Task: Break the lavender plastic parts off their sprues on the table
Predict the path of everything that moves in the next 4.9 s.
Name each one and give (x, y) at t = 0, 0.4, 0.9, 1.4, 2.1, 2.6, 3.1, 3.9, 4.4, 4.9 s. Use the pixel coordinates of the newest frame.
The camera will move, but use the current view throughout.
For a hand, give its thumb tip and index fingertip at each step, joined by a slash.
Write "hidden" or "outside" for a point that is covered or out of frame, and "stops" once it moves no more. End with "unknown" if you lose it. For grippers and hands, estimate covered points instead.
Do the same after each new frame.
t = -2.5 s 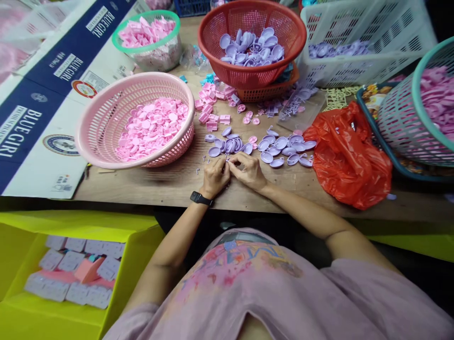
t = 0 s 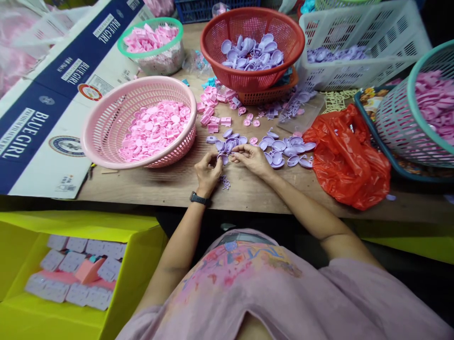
lavender oval plastic part: (225, 160) (226, 160) (226, 160) (228, 161) (229, 160) (279, 140) hidden hidden hidden hidden
lavender oval plastic part: hidden hidden hidden hidden hidden hidden (216, 155) (221, 163) stops
left hand: (220, 157)/(221, 157) (225, 159)/(224, 163) (227, 160)/(225, 164) (228, 162)/(228, 166) (230, 163)/(230, 165) (218, 154)/(224, 141) (211, 155)/(216, 153) (217, 161)/(220, 161) stops
right hand: (231, 154)/(232, 152) (228, 158)/(231, 157) (228, 158)/(229, 159) (231, 160)/(232, 161) (231, 158)/(232, 160) (275, 137)/(271, 139) (234, 160)/(228, 160) (233, 165)/(230, 166) (238, 161)/(233, 161) (237, 156)/(234, 157)

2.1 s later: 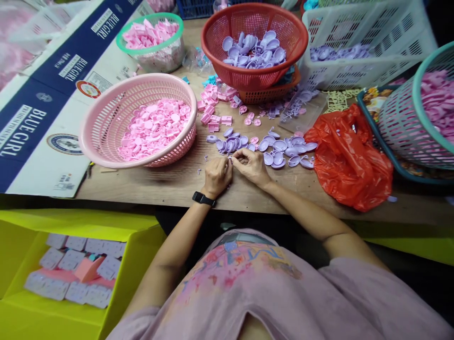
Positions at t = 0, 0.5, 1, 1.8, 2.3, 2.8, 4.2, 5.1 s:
lavender oval plastic part: (230, 160) (280, 140) hidden hidden hidden hidden hidden hidden
lavender oval plastic part: hidden hidden (216, 154) (221, 163) (222, 162) (223, 161) (227, 164) (229, 164)
left hand: (231, 162)/(230, 165) (218, 153)/(225, 141) (211, 155)/(216, 153) (217, 161)/(221, 161) (218, 162)/(219, 160) (219, 161)/(219, 159) (226, 163)/(225, 168) (229, 167)/(229, 173)
right hand: (232, 158)/(233, 160) (276, 136)/(272, 139) (235, 160)/(228, 160) (233, 165)/(230, 165) (238, 160)/(233, 161) (237, 156)/(235, 157) (228, 161)/(227, 161) (232, 165)/(228, 165)

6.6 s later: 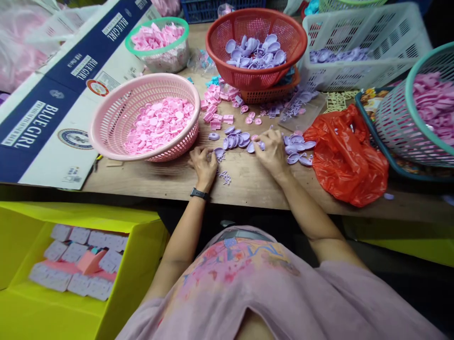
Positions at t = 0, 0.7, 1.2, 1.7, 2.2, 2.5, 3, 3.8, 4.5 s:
lavender oval plastic part: (219, 153) (219, 154) (221, 156) (221, 157) (224, 158) (225, 158) stops
left hand: (214, 152)/(214, 152) (215, 155)/(216, 153) (217, 156)/(218, 155) (217, 156)/(219, 156) (220, 157)/(222, 157) (224, 158)/(225, 160) (225, 159)/(226, 160) (226, 159)/(225, 165) (227, 161)/(229, 167)
right hand: (254, 142)/(252, 144) (235, 160)/(229, 160) (238, 159)/(229, 160) (234, 156)/(235, 157) (231, 155)/(234, 154) (227, 157)/(228, 158) (228, 157)/(229, 159) (228, 157)/(230, 160) (230, 160)/(231, 163)

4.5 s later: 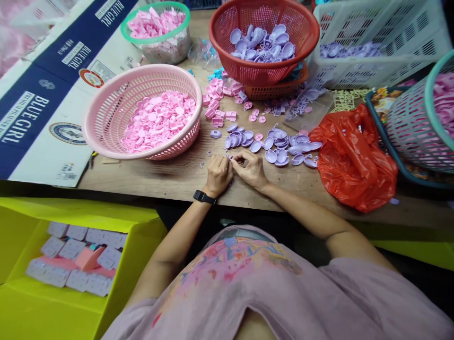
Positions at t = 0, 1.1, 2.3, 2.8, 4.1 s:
lavender oval plastic part: hidden (226, 142) (236, 156) (234, 156) (232, 157)
left hand: (230, 161)/(231, 166) (227, 144)/(229, 141) (231, 154)/(232, 155) (234, 155)/(233, 160) (231, 160)/(233, 165)
right hand: (232, 159)/(234, 163) (245, 156)/(243, 157) (238, 151)/(239, 148) (235, 153)/(236, 154) (236, 156)/(235, 159)

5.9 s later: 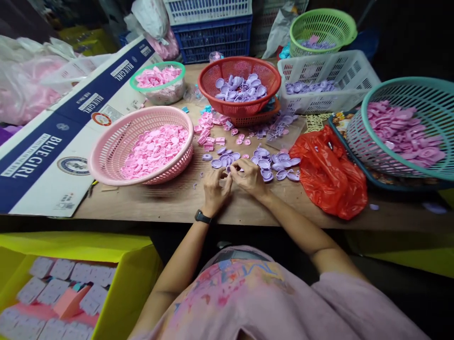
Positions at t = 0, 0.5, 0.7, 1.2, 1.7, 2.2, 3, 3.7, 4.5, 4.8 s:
lavender oval plastic part: (229, 170) (270, 152) hidden hidden hidden hidden hidden hidden hidden hidden
lavender oval plastic part: (216, 163) (216, 163) (216, 165) (206, 171) (208, 174) (216, 176) stops
left hand: (229, 174)/(227, 171) (215, 165)/(216, 162) (210, 164)/(213, 162) (201, 170)/(202, 168) (204, 172)/(205, 170) (212, 174)/(213, 171) (211, 174)/(212, 172) (211, 176)/(214, 174) (211, 177)/(215, 175) (213, 177)/(217, 176)
right hand: (233, 166)/(232, 171) (266, 150)/(265, 151) (243, 162)/(241, 163) (219, 191)/(218, 192) (226, 185)/(225, 187) (227, 174)/(230, 172) (236, 172)/(234, 173) (230, 180)/(231, 182) (230, 176)/(230, 180) (227, 171)/(227, 175)

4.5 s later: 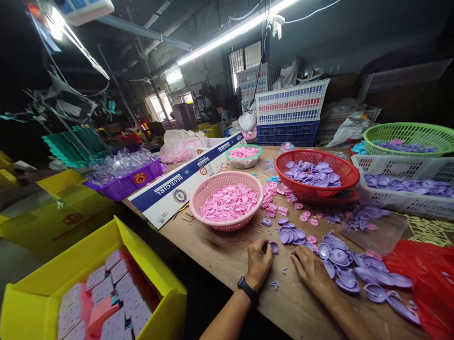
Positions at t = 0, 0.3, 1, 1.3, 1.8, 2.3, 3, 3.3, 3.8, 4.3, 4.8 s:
lavender oval plastic part: (274, 247) (276, 248) (283, 248) (283, 248) (285, 251) (285, 251) (285, 252) (284, 251) (321, 247) hidden hidden
left hand: (270, 244)/(274, 245) (273, 246)/(277, 247) (281, 247)/(283, 250) (282, 249)/(283, 250) (283, 250)/(284, 252) (284, 252)/(285, 256) (284, 253)/(286, 258) (284, 254)/(286, 261) (290, 255)/(289, 245) (268, 229)/(273, 222) (269, 226)/(269, 227)
right hand: (293, 253)/(292, 259) (292, 247)/(290, 251) (286, 248)/(286, 249) (286, 249)/(285, 251) (288, 250)/(287, 254) (289, 252)/(289, 256) (289, 253)/(289, 258) (289, 253)/(288, 258) (314, 240)/(310, 242) (318, 243)/(315, 244) (300, 260)/(298, 261)

